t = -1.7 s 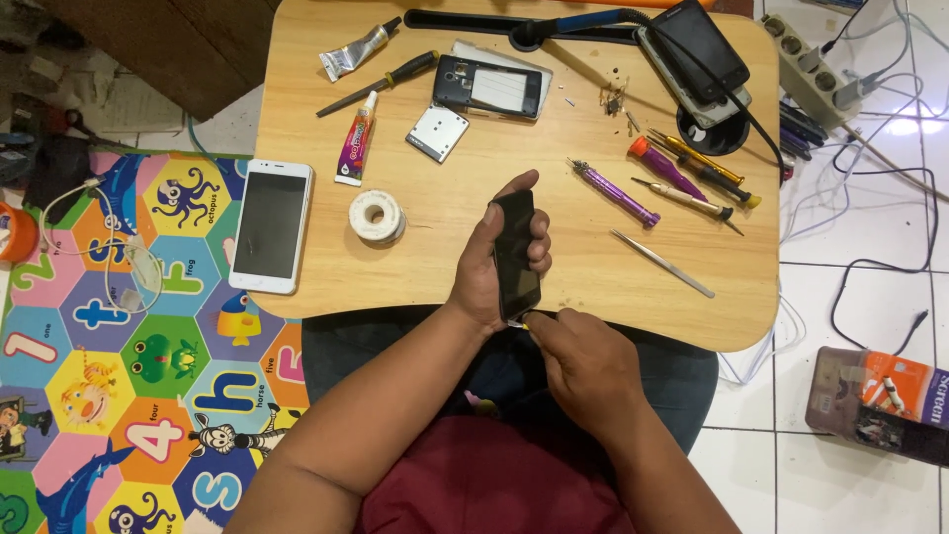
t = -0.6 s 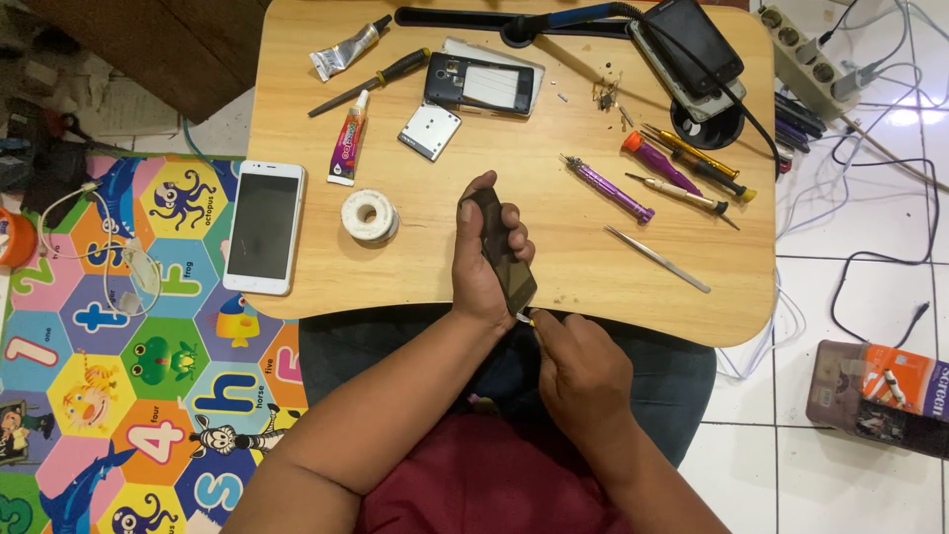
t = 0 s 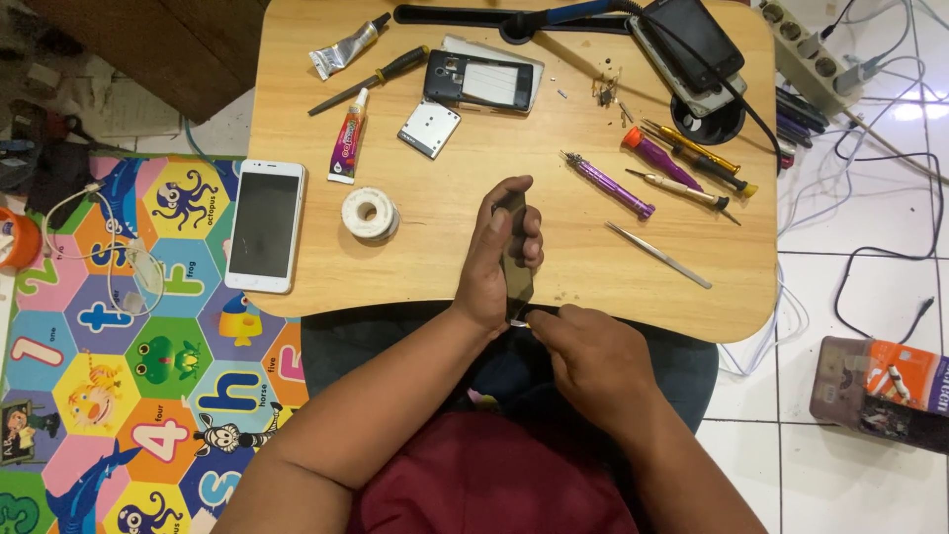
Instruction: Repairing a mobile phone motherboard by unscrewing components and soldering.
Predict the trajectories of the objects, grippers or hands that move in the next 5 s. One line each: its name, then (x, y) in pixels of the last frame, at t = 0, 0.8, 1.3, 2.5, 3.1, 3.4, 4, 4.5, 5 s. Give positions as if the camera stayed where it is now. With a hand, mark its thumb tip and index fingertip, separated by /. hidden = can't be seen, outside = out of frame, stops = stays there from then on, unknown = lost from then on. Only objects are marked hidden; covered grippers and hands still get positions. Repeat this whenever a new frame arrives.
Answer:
black phone with exposed green motherboard: (516, 257) (510, 258) (502, 254) (509, 258) (499, 251) (497, 253) (511, 261) (542, 263) (542, 266)
yellow metal pry tool: (523, 325) (549, 311) (520, 322) (517, 323) (519, 316) (586, 292) (606, 263) stops
left hand: (497, 210)/(523, 178) (463, 213)/(486, 188) (459, 200)/(501, 173) (482, 210)/(518, 179) (455, 204)/(490, 178) (449, 199)/(501, 170) (485, 215)/(504, 180) (501, 234)/(512, 178) (527, 234)/(523, 196)
right hand: (542, 327)/(529, 315) (554, 313)/(541, 296) (552, 333)/(533, 310) (559, 318)/(527, 311) (554, 322)/(527, 305) (599, 301)/(589, 272) (581, 276)/(582, 261) (578, 314)/(557, 292) (581, 320)/(567, 289)

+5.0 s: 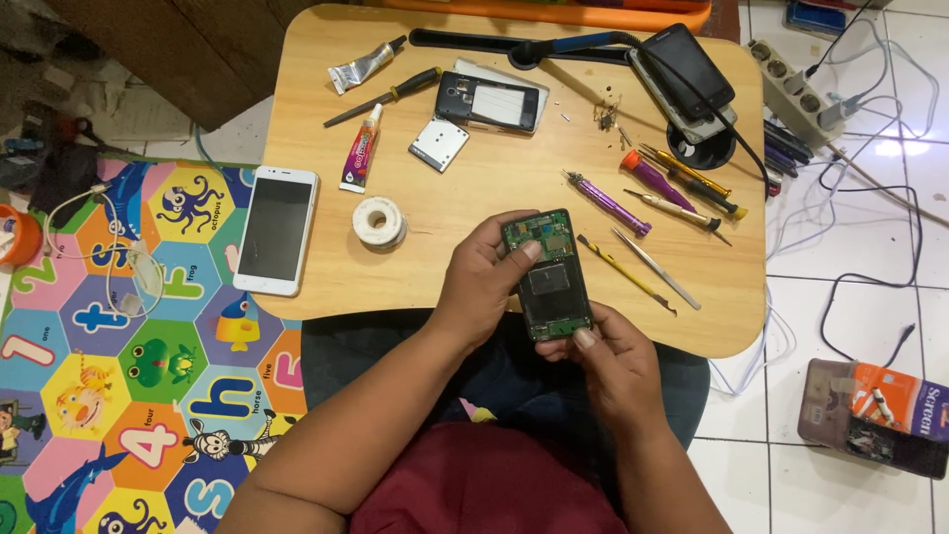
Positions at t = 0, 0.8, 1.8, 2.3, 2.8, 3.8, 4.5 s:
black phone with exposed green motherboard: (547, 276) (538, 280) (533, 262) (517, 242) (511, 233) (511, 246) (524, 252)
metallic purple screwdriver: (607, 203) (607, 203) (607, 203) (607, 203) (607, 203) (668, 208) (652, 254)
left hand: (534, 244)/(530, 209) (522, 244)/(526, 219) (529, 229)/(526, 200) (528, 217)/(522, 184) (492, 277)/(481, 212) (440, 277)/(434, 249) (511, 284)/(513, 223)
right hand: (582, 329)/(569, 300) (573, 345)/(548, 328) (569, 327)/(549, 325) (624, 276)/(632, 269) (619, 262)/(625, 258) (700, 215)/(723, 197) (669, 245)/(711, 224)

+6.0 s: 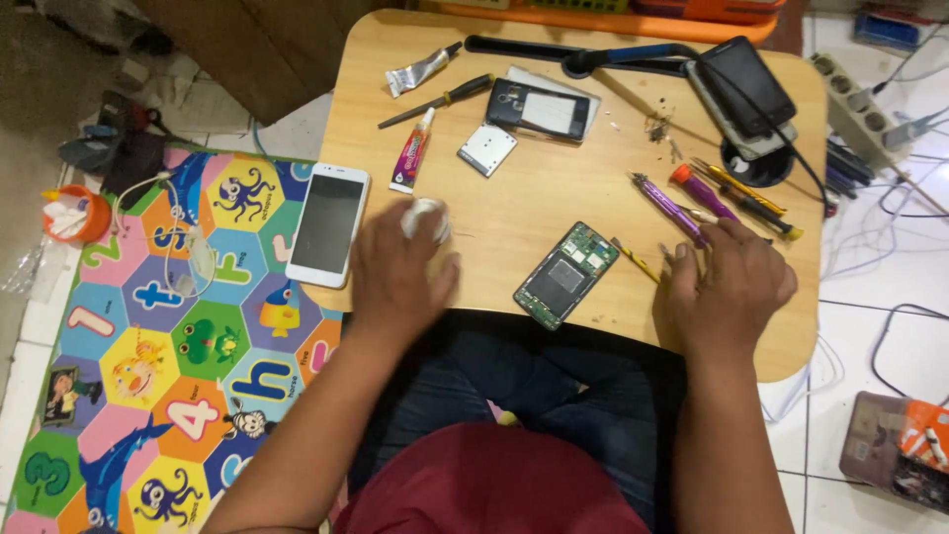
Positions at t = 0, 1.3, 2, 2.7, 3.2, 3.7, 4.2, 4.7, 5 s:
white solder wire spool: (426, 223) (528, 292) (581, 335) hidden hidden hidden hidden hidden hidden
blue soldering iron: hidden (857, 398) (821, 498) (761, 413) (874, 324) (765, 258) (745, 256) (729, 258) (732, 263)
left hand: (448, 258)/(439, 206) (543, 310)/(541, 252) (584, 359)/(635, 313) (606, 306)/(631, 290) (541, 230)/(548, 219) (545, 242)/(554, 232) (538, 243)/(542, 234) (541, 245)/(551, 235) (546, 246)/(561, 236)
right hand: (685, 249)/(702, 228) (744, 319)/(764, 307) (698, 347)/(699, 363) (670, 289)/(675, 299) outside (741, 269)/(758, 242) (734, 260)/(739, 234) (735, 251)/(711, 242) (708, 263)/(717, 245)

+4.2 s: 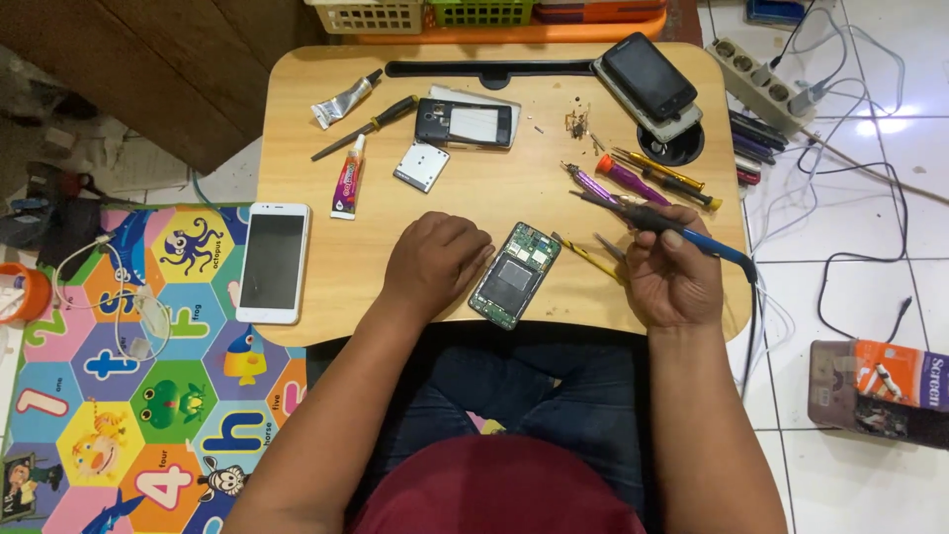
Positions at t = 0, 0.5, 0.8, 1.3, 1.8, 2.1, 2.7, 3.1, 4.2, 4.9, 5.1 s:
blue soldering iron: (670, 230) (656, 236) (654, 241) (668, 261) (676, 269) (686, 272) (673, 271) (667, 272) stops
left hand: (487, 247)/(489, 238) (489, 248)/(497, 238) (495, 248)/(507, 237) (494, 246)/(499, 240) (508, 234)/(507, 229) (532, 237)/(529, 231) (537, 246)/(535, 239) stops
right hand: (671, 237)/(671, 213) (669, 229)/(646, 224) (645, 243)/(651, 225) (644, 263)/(654, 247) (656, 265)/(665, 255) (667, 264)/(676, 260) (639, 261)/(653, 260) (633, 260)/(648, 260) stops

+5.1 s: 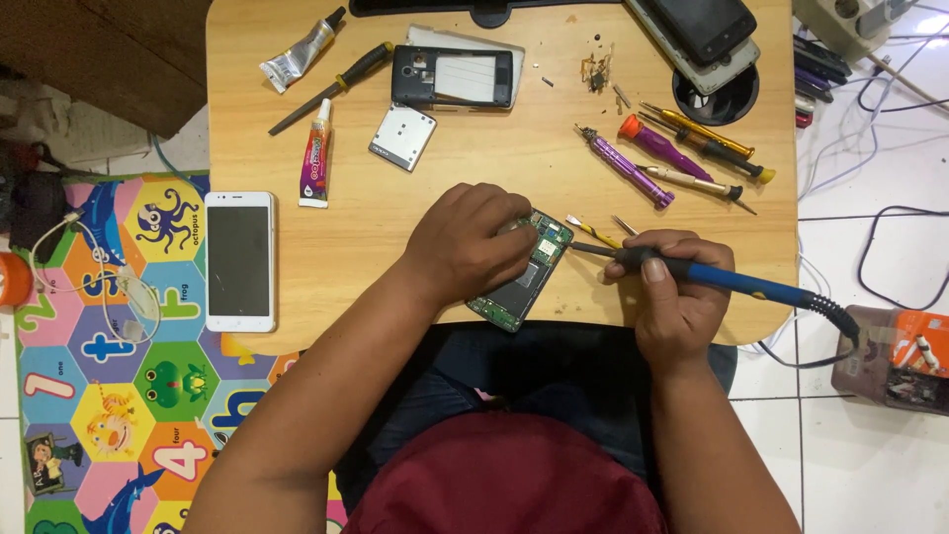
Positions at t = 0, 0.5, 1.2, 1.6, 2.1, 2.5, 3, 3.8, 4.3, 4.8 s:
blue soldering iron: (700, 274) (704, 273) (697, 269) (690, 285) (681, 289) (678, 288) (680, 288) (682, 284) (675, 286) (671, 290)
left hand: (537, 233)/(536, 226) (532, 232)/(525, 227) (491, 196)/(488, 204) (498, 207)/(491, 212) (497, 207)/(495, 211) (498, 207)/(496, 211) (496, 207)/(493, 214) (494, 213)/(493, 212) (493, 212)/(492, 211) (501, 212)/(498, 216)
right hand: (657, 257)/(676, 254) (680, 258)/(695, 254) (670, 251)/(681, 243) (665, 277)/(659, 258) (659, 284)/(653, 266) (659, 281)/(656, 264) (664, 283)/(660, 268) (668, 282)/(677, 263) (655, 283)/(662, 264) (648, 284)/(648, 269)

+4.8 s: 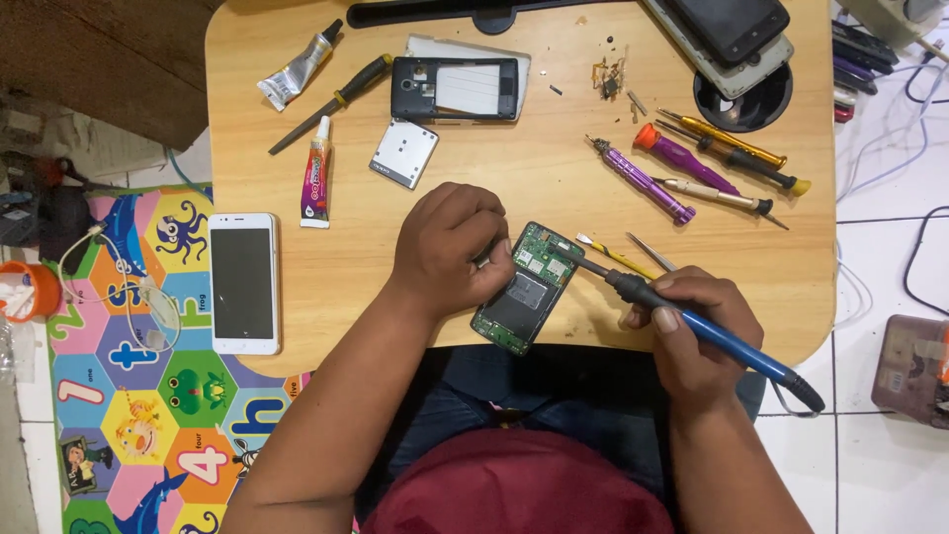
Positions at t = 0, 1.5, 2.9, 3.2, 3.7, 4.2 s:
blue soldering iron: (691, 319) (664, 324) (697, 319) (690, 318) (678, 323) (672, 323)
right hand: (665, 312)/(665, 294) (622, 309)/(626, 293) (683, 312)/(681, 296) (667, 307)/(670, 294) (648, 313)/(651, 298) (636, 309)/(637, 298)

